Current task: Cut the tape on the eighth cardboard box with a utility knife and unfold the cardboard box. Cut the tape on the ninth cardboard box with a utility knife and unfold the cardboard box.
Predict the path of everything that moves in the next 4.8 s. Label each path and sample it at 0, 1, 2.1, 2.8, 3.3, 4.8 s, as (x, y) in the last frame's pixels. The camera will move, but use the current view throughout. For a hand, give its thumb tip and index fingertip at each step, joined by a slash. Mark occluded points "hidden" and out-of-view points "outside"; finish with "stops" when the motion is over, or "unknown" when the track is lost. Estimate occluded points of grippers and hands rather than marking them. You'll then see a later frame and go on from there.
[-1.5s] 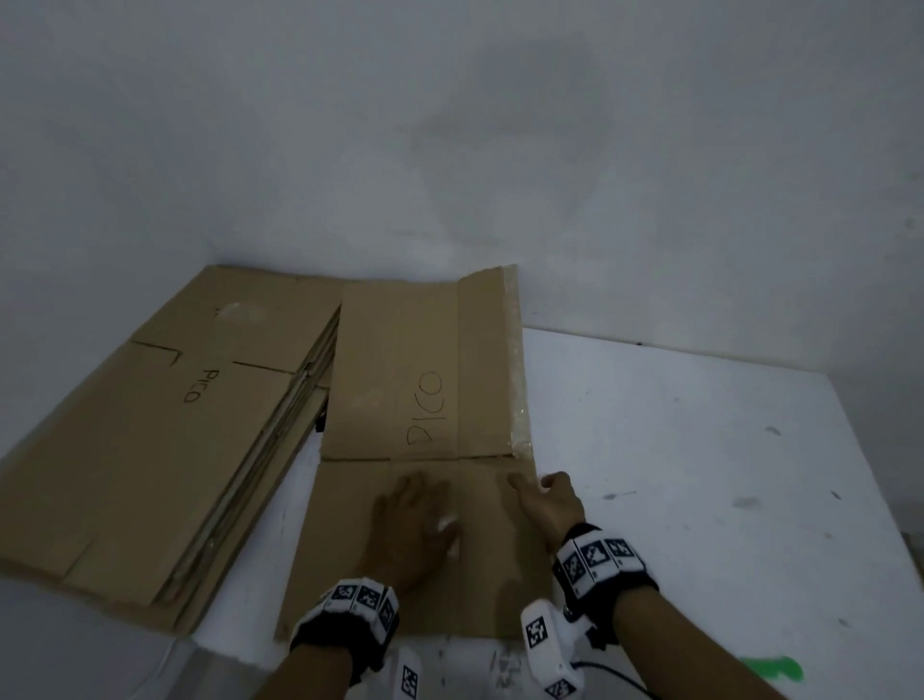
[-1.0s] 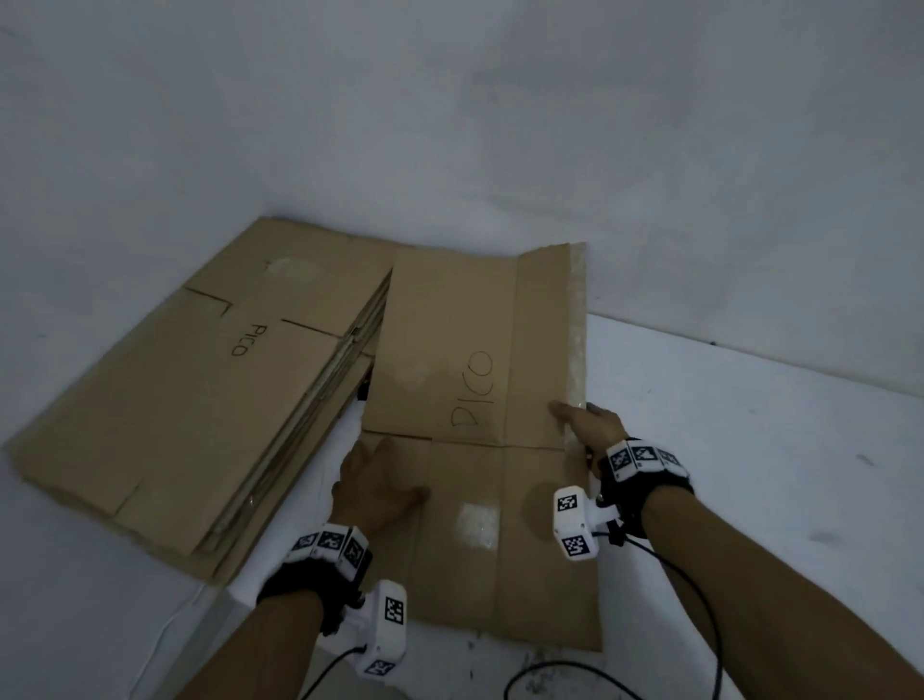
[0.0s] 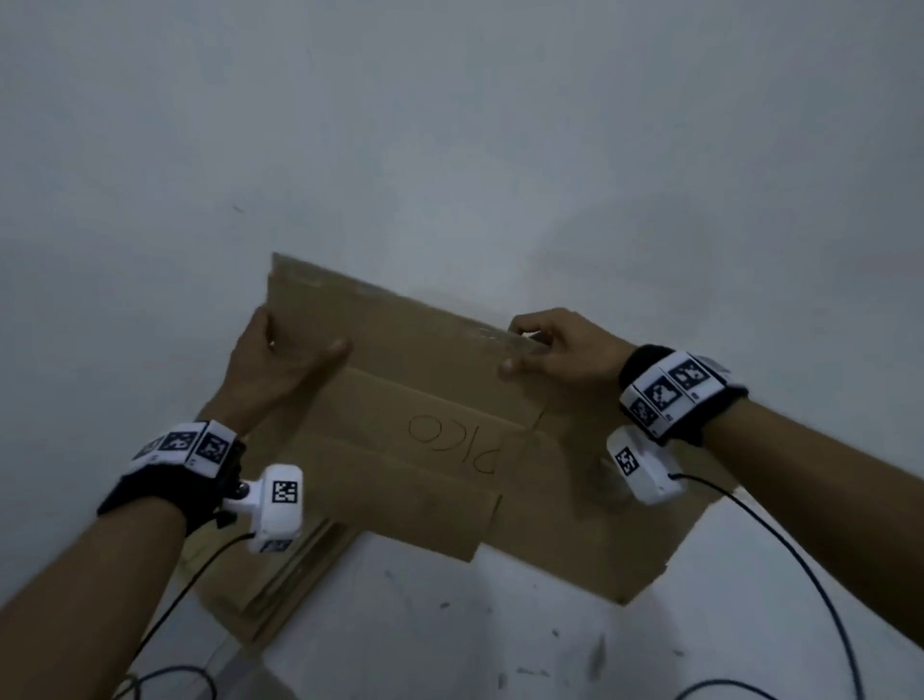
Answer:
flattened cardboard box marked PICO: hidden (267, 423) (462, 526) stops
left hand: (342, 338)/(296, 303) (149, 489)/(141, 521) (345, 410)/(343, 409) (880, 616)/(862, 658) outside outside
right hand: (501, 361)/(507, 358) (365, 456)/(371, 431) (459, 400)/(465, 404) outside outside outside

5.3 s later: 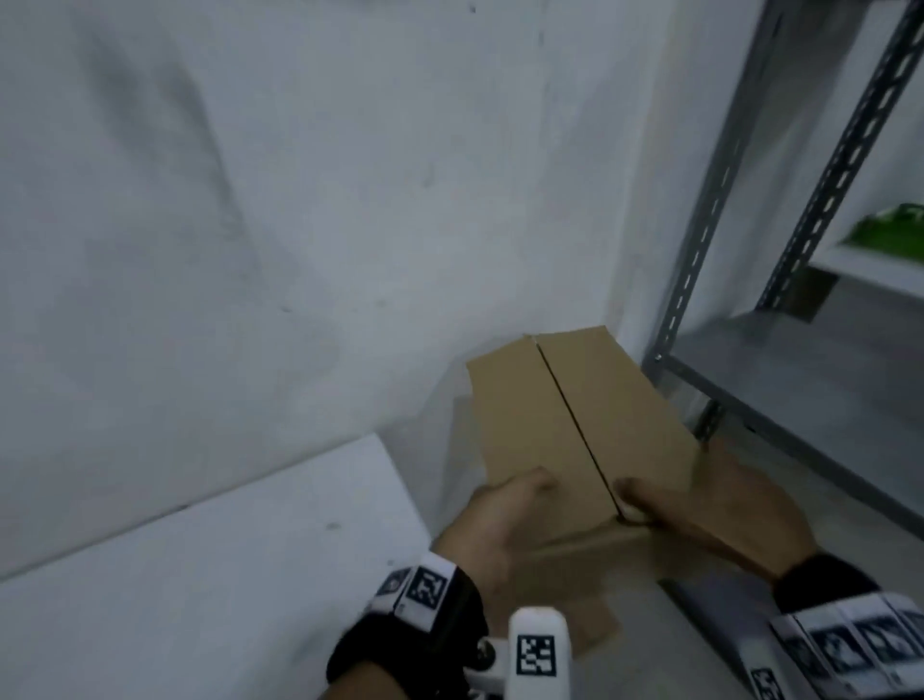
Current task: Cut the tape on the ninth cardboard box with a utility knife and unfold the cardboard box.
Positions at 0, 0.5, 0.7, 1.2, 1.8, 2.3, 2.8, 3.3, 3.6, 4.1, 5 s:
taped cardboard box with orange print inside: (580, 440) (38, 668) outside outside outside outside outside outside outside outside outside
left hand: (555, 476)/(525, 486) outside outside outside outside outside outside outside outside outside outside
right hand: (603, 482)/(672, 467) outside/(249, 674) outside outside outside outside outside outside outside outside outside

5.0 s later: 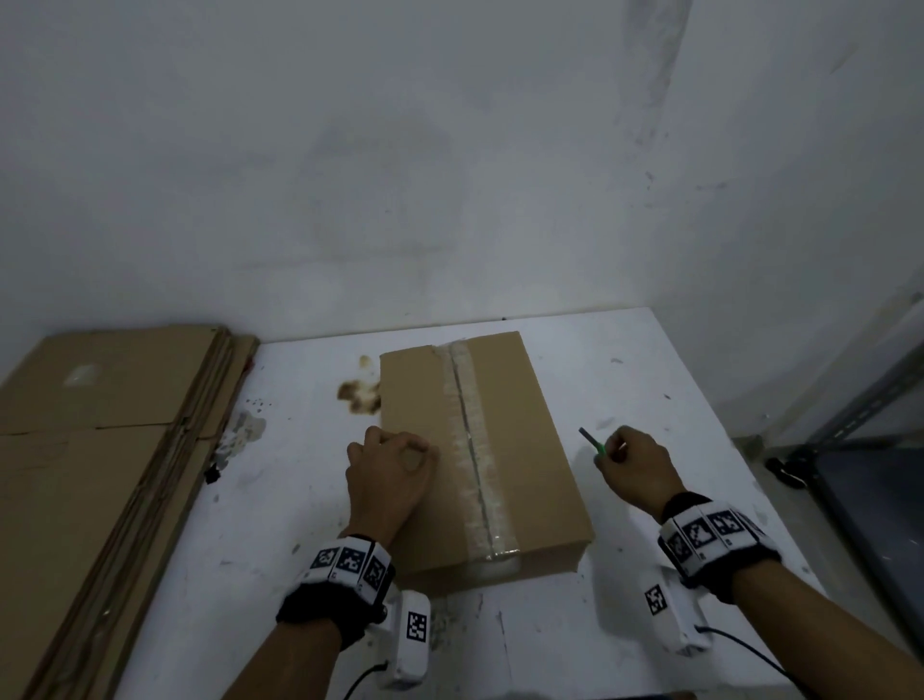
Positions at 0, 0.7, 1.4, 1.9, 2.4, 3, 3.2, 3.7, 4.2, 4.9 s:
taped cardboard box with orange print inside: (479, 459) (480, 460) (483, 459) (477, 460) (476, 454) (479, 457) (478, 458) (476, 456) (436, 447) (437, 448)
green utility knife: (598, 446) (451, 345) (441, 345) (449, 402) (477, 501) (512, 575) (514, 585) (561, 521) (580, 446) (535, 518)
left hand: (436, 448)/(425, 449) (437, 409)/(420, 374) (436, 410)/(422, 376) (433, 412)/(420, 378) (434, 413)/(421, 381) (433, 411)/(418, 385) (434, 410)/(418, 385) (495, 481)/(470, 429) (493, 464)/(448, 423) (491, 467)/(473, 421)
right hand: (599, 454)/(608, 457) (463, 366)/(471, 365) (458, 372)/(461, 367) (454, 431)/(472, 420) (496, 531)/(506, 533) (528, 599)/(534, 607) (528, 601)/(534, 611) (563, 525)/(567, 547) (580, 455)/(579, 468) (543, 507)/(538, 518)

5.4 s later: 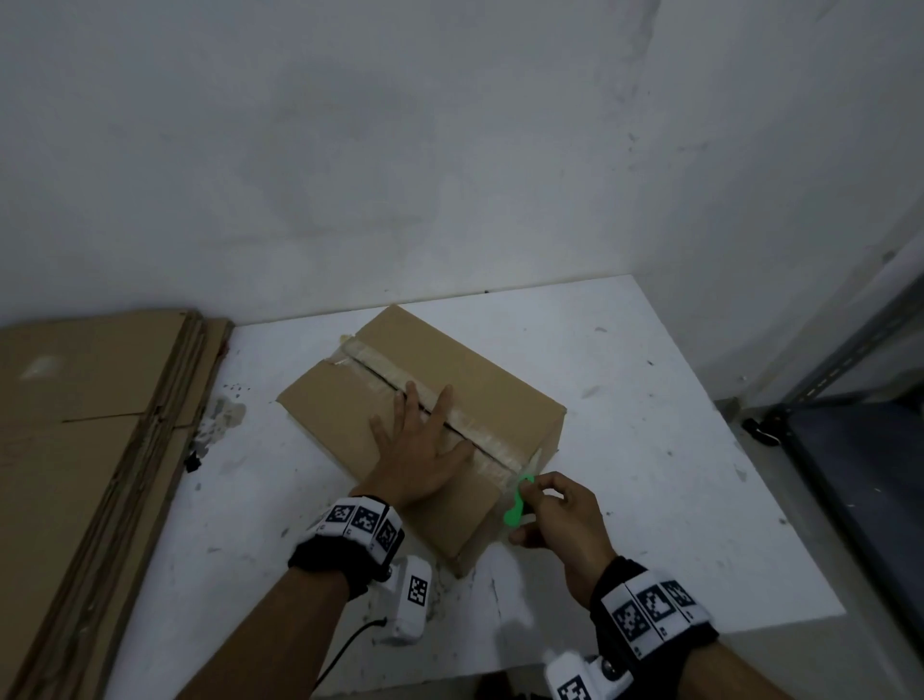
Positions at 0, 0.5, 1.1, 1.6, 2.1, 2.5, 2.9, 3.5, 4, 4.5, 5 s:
taped cardboard box with orange print inside: (423, 424) (424, 425) (425, 429) (431, 431) (447, 432) (447, 434) (447, 434) (444, 441) (418, 463) (381, 447) (359, 450)
green utility knife: (521, 495) (542, 486) (531, 516) (522, 513) (522, 543) (516, 543) (508, 571) (525, 410) (478, 420) (458, 402) (484, 401)
left hand: (470, 440)/(450, 387) (471, 442)/(453, 393) (467, 445)/(451, 397) (465, 436)/(452, 397) (457, 426)/(425, 397) (468, 437)/(425, 399) (465, 435)/(423, 398) (463, 446)/(415, 396) (414, 479)/(406, 408) (363, 455)/(407, 402) (411, 409)/(412, 377)
right hand: (527, 482)/(519, 499) (538, 480)/(541, 506) (530, 517)/(540, 541) (524, 517)/(539, 538) (519, 533)/(527, 561) (512, 529)/(516, 561) (506, 567)/(524, 596) (524, 411)/(534, 429) (481, 418)/(492, 428) (460, 404)/(472, 414) (486, 405)/(493, 421)

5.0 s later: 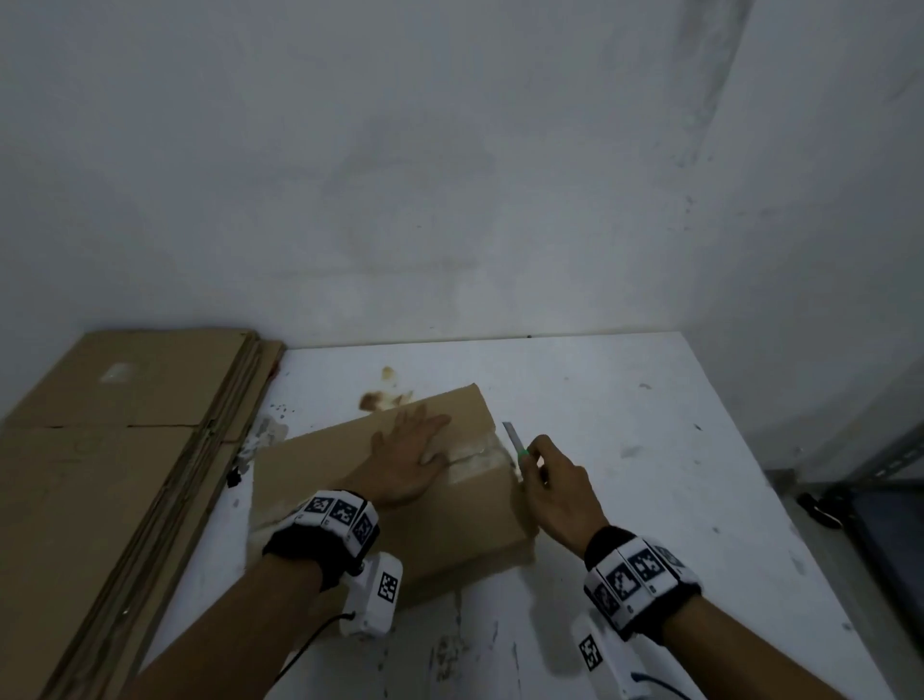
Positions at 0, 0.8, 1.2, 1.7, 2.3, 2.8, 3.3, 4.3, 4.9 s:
taped cardboard box with orange print inside: (393, 488) (376, 495) (374, 494) (374, 493) (372, 494) (371, 494) (383, 501) stops
green utility knife: (523, 453) (515, 467) (517, 460) (511, 464) (514, 527) (590, 522) (642, 583) (611, 624) (611, 624)
left hand: (448, 452)/(451, 419) (476, 451)/(461, 413) (476, 453)/(461, 413) (477, 452)/(465, 412) (476, 454)/(464, 414) (474, 458)/(462, 421) (514, 495)/(498, 450) (369, 503)/(349, 463) (363, 505)/(348, 447)
right hand: (524, 458)/(530, 475) (506, 460)/(504, 478) (509, 463)/(511, 482) (522, 475)/(516, 491) (526, 534)/(517, 554) (598, 525)/(596, 543) (635, 571)/(641, 589) (430, 489)/(428, 441) (428, 508)/(440, 438)

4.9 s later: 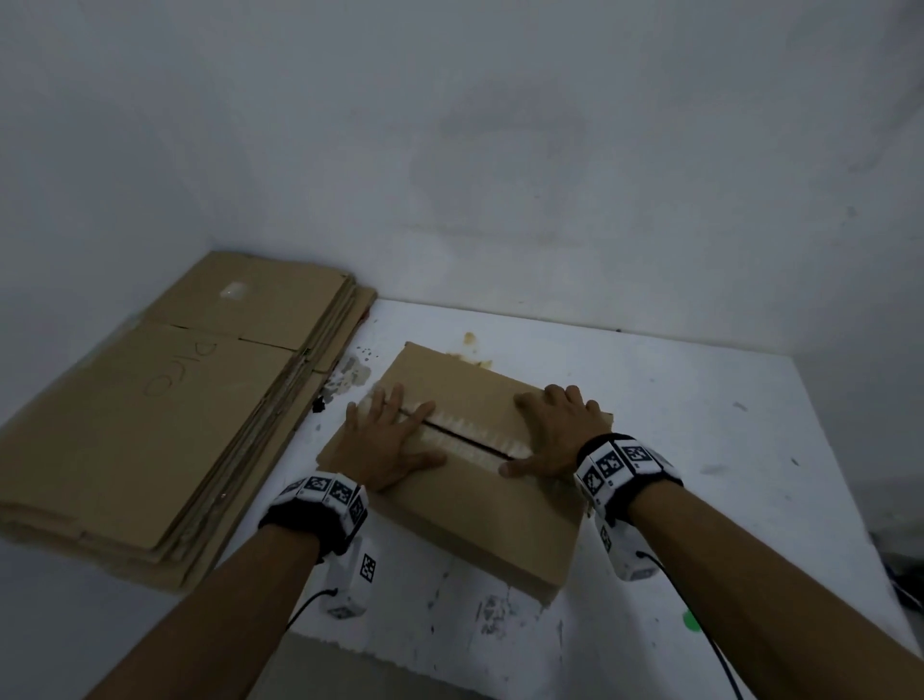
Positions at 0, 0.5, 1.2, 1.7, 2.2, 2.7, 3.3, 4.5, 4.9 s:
taped cardboard box with orange print inside: (465, 459) (500, 454) (548, 449) (530, 450) (519, 454) (537, 459) (536, 478) (525, 451) (524, 453)
left hand: (446, 453)/(431, 398) (476, 418)/(449, 388) (529, 449)/(486, 374) (400, 395)/(391, 347) (412, 447)/(396, 465) (467, 408)/(441, 412) (473, 479)/(430, 398) (448, 518)/(461, 420) (457, 515)/(463, 420)
right hand: (502, 472)/(521, 410) (515, 458)/(564, 428) (685, 397)/(672, 410) (664, 446)/(648, 402) (566, 484)/(583, 459) (595, 449)/(628, 503) (566, 633)/(584, 609) (526, 316)/(525, 287) (525, 353)/(524, 312)

